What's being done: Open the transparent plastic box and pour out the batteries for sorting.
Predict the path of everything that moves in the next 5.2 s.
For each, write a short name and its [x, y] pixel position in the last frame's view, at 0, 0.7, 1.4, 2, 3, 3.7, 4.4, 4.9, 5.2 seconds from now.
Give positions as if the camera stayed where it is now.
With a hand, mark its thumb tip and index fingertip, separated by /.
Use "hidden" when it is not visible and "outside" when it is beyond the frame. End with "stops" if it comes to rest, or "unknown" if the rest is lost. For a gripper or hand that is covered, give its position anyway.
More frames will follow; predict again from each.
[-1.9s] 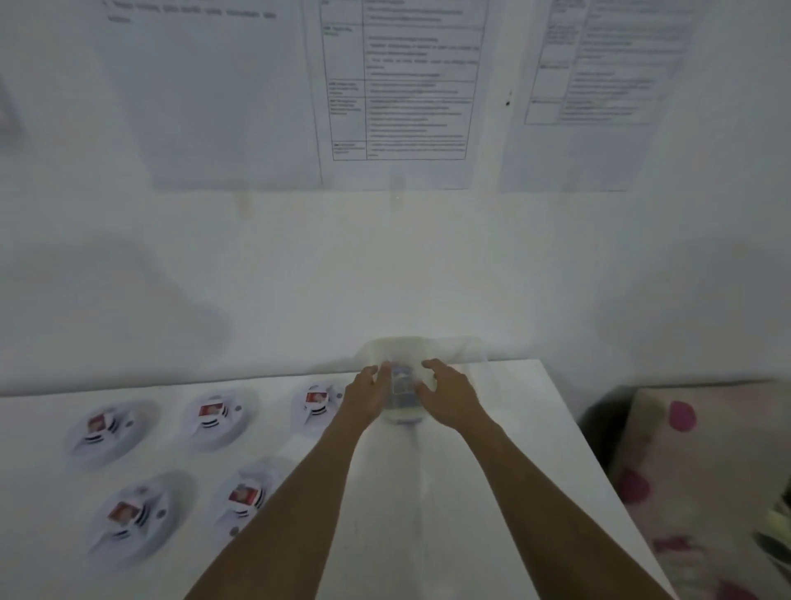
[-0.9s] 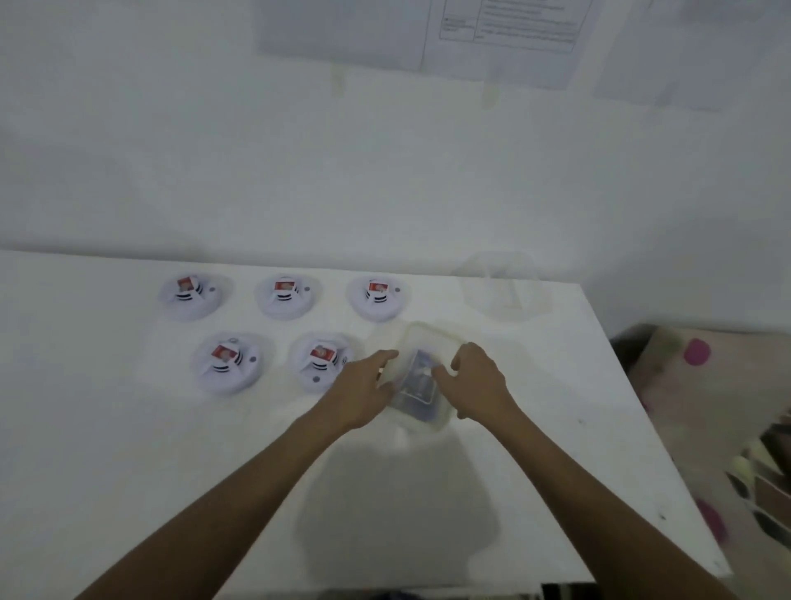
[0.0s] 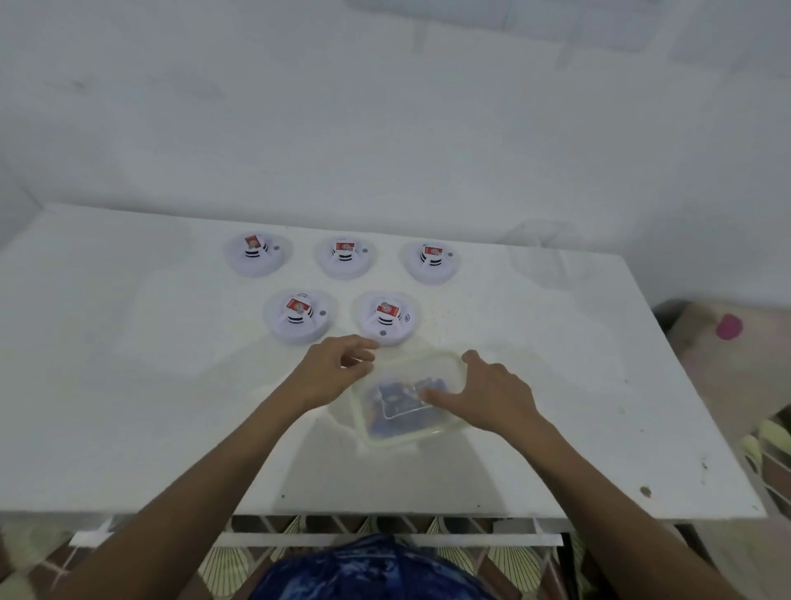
transparent plastic battery box: [405, 403] [379, 400] [380, 397] [381, 395] [381, 401] [381, 400] [379, 405] stops
clear lid with green rim: [408, 395] [381, 393] [381, 394] [382, 393] [382, 400] [382, 401] [388, 385] [401, 343] [401, 348]
left hand: [369, 364]/[378, 347] [340, 361]/[341, 369] [329, 380]/[334, 391] [330, 379]/[337, 389] [353, 389]/[351, 381] [354, 389]/[361, 398] [343, 360]/[343, 376] [338, 332]/[349, 333] [329, 351]/[356, 348]
right hand: [422, 388]/[465, 362] [405, 380]/[432, 386] [434, 385]/[426, 398] [433, 383]/[421, 390] [405, 396]/[412, 402] [410, 393]/[398, 396] [432, 365]/[443, 390] [464, 323]/[452, 344] [431, 358]/[443, 325]

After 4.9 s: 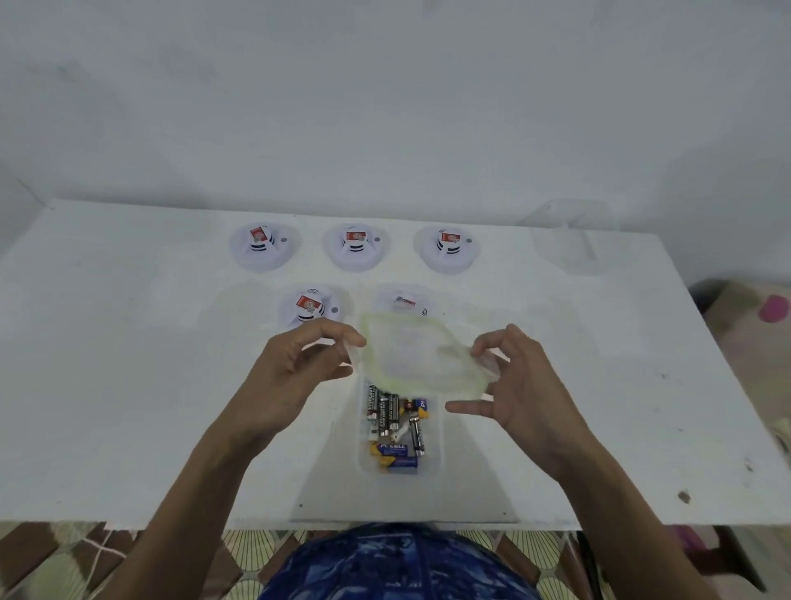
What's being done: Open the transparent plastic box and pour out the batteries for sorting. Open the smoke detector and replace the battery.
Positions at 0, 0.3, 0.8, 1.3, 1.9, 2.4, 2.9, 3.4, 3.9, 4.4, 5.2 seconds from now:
transparent plastic battery box: [398, 429] [398, 429] [395, 423] [452, 405] [549, 299] [540, 253] [533, 239] stops
clear lid with green rim: [420, 355] [419, 356] [446, 363] [508, 357] [660, 271] [680, 232] [640, 253] [635, 254] [642, 252] stops
left hand: [351, 344]/[364, 346] [342, 361]/[371, 360] [380, 407]/[372, 384] [422, 389]/[435, 369] [518, 296]/[512, 277] [515, 252]/[502, 238] [511, 238]/[498, 224] [511, 234]/[496, 222] [517, 211]/[502, 206] [422, 258]/[422, 253] [414, 304]/[396, 287]
right hand: [491, 332]/[478, 355] [453, 367]/[465, 329] [470, 374]/[470, 344] [537, 365]/[534, 339] [701, 271]/[696, 258] [709, 236]/[706, 229] [675, 252]/[678, 246] [673, 252]/[687, 243] [667, 227]/[675, 210] [519, 257]/[510, 250] [431, 311]/[425, 296]

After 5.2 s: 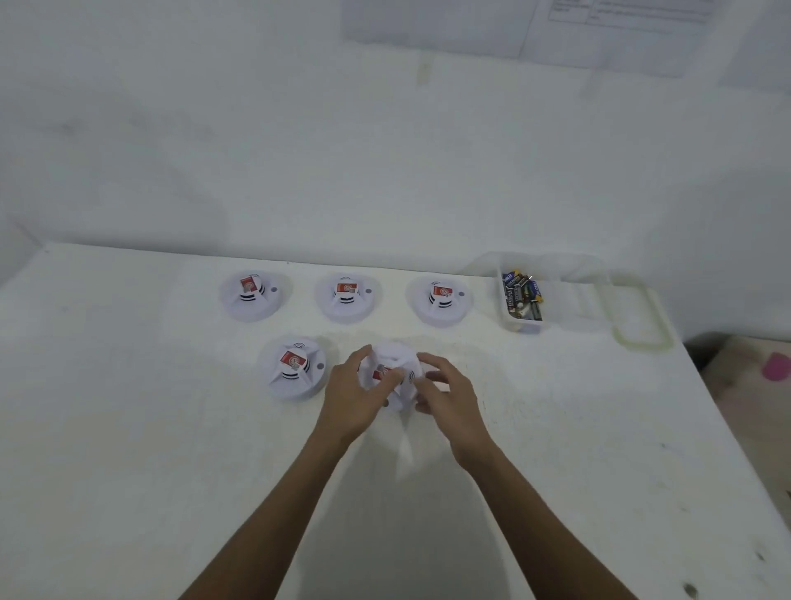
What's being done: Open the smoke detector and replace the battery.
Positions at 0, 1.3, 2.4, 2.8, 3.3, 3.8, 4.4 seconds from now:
white round smoke detector: [392, 375] [390, 393] [385, 384] [383, 381] [365, 376] [357, 369] [362, 373]
white detector mounting plate: hidden [398, 395] [390, 385] [388, 381] [428, 378] [455, 418] [446, 437]
left hand: [400, 368]/[383, 348] [353, 362]/[401, 351] [357, 349]/[402, 353] [354, 343]/[399, 342] [333, 342]/[381, 338] [331, 334]/[380, 336] [339, 341]/[385, 338]
right hand: [418, 375]/[412, 358] [376, 407]/[415, 361] [358, 402]/[400, 342] [357, 388]/[402, 332] [402, 397]/[432, 346] [464, 408]/[452, 415] [456, 426]/[468, 429]

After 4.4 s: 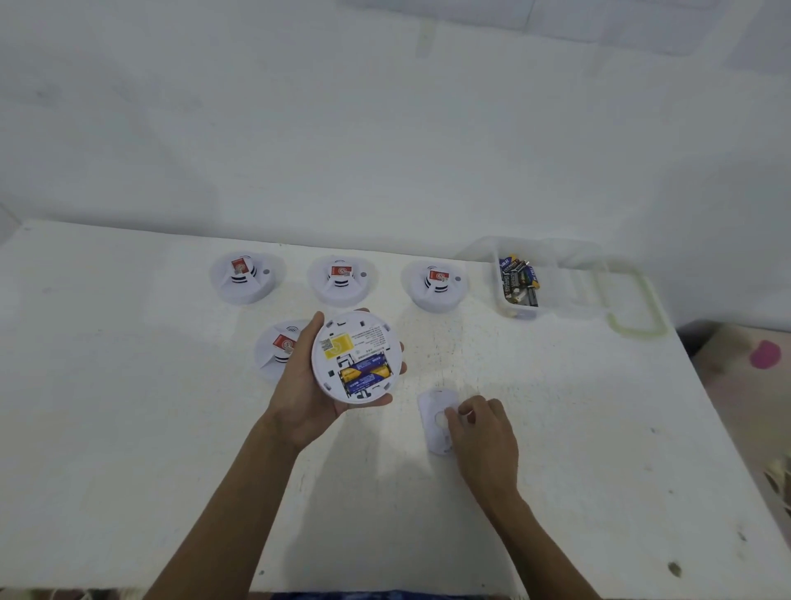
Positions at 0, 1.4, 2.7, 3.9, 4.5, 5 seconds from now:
white round smoke detector: [357, 356] [363, 383] [352, 355] [362, 349] [412, 345] [480, 344]
blue and yellow battery: [363, 367] [366, 395] [418, 372] [408, 367] [512, 314] [594, 269]
blue and yellow battery: [368, 380] [361, 411] [361, 380] [375, 361] [494, 321] [593, 281]
left hand: [333, 323]/[381, 321] [342, 332]/[384, 343] [320, 315]/[362, 322] [330, 318]/[363, 308] [376, 313]/[415, 309] [454, 310]/[484, 311]
right hand: [451, 410]/[462, 413] [363, 399]/[353, 391] [387, 366]/[390, 369] [369, 352]/[393, 342] [490, 317]/[481, 302] [595, 277]/[581, 267]

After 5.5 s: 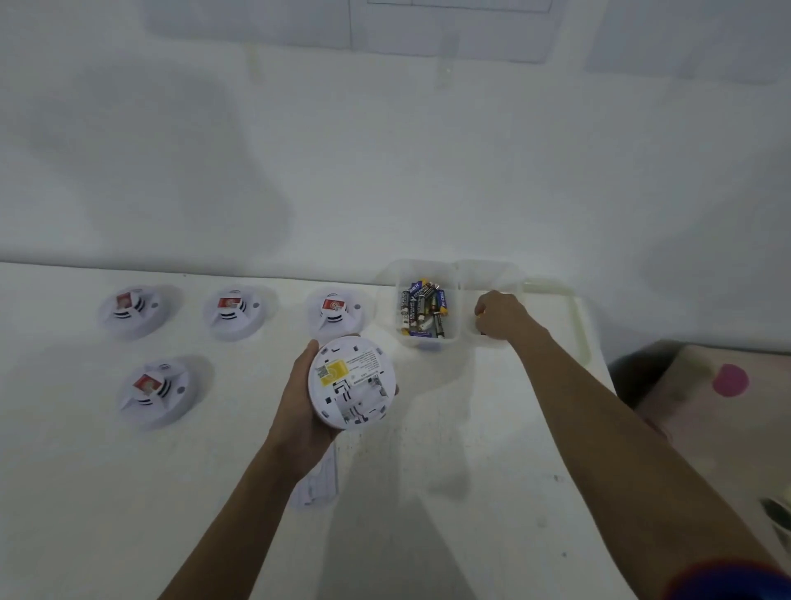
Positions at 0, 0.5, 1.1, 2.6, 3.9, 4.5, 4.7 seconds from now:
white round smoke detector: [351, 382] [350, 379] [329, 381] [318, 388] [207, 386] [191, 382] [192, 380]
black Eveready battery: hidden hidden hidden [412, 295] [193, 403] [196, 393] [188, 392]
black Eveready battery: hidden hidden hidden [430, 302] [233, 416] [232, 391] [229, 394]
left hand: [316, 348]/[359, 346] [326, 346]/[362, 344] [302, 351]/[350, 347] [280, 350]/[338, 349] [163, 354]/[221, 345] [166, 348]/[194, 340] [154, 347]/[204, 340]
right hand: [487, 324]/[480, 318] [451, 280]/[450, 270] [431, 303]/[433, 295] [411, 300]/[409, 296] [168, 421]/[203, 392] [169, 406]/[219, 375] [194, 398]/[207, 372]

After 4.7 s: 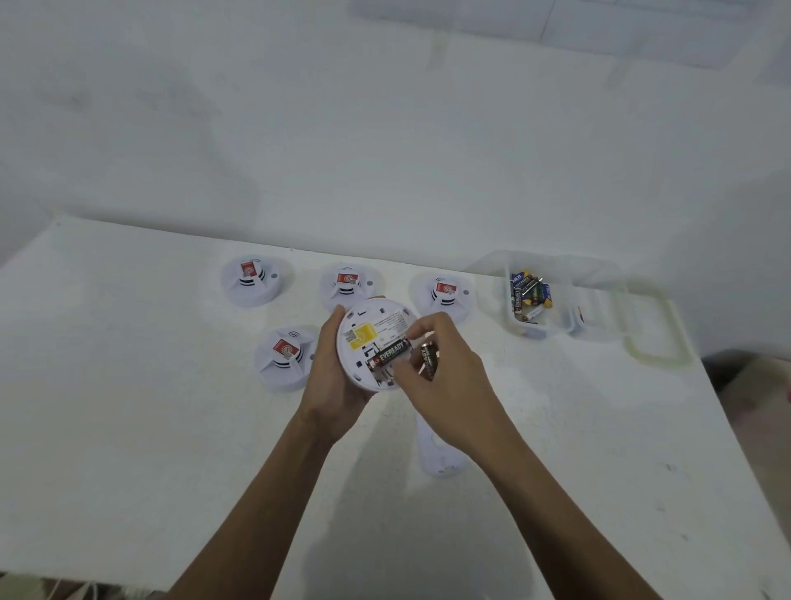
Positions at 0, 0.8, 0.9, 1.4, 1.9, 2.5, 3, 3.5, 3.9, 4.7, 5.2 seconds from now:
white round smoke detector: [377, 344] [369, 339] [368, 338] [367, 334] [371, 334] [375, 339] [368, 351] [370, 357] [375, 359] [381, 364] [382, 360]
white detector mounting plate: [439, 450] [439, 450] [439, 450] [439, 450] [439, 450] [439, 450] [437, 429] [443, 417] [462, 374] [390, 362] [389, 359]
black Eveready battery: [389, 354] [378, 346] [378, 346] [377, 343] [380, 344] [383, 347] [377, 360] [379, 365] [384, 370] hidden hidden
black Eveready battery: [429, 359] [415, 348] [414, 344] [391, 347] [387, 357] [389, 361] [383, 372] [383, 378] [389, 382] hidden hidden
left hand: [340, 311]/[392, 308] [325, 312]/[372, 303] [323, 314]/[367, 304] [324, 310]/[368, 299] [336, 312]/[365, 297] [336, 310]/[384, 303] [338, 322]/[390, 316] [340, 327]/[391, 323] [345, 332]/[394, 325] [350, 332]/[394, 327] [345, 333]/[386, 327]
right hand: [395, 360]/[407, 337] [420, 349]/[425, 334] [413, 347]/[426, 340] [401, 346]/[407, 334] [390, 356]/[402, 344] [417, 363]/[415, 342] [417, 429]/[460, 417] [438, 418]/[445, 426] [464, 356]/[461, 379] [368, 386]/[391, 352] [368, 380]/[396, 347]

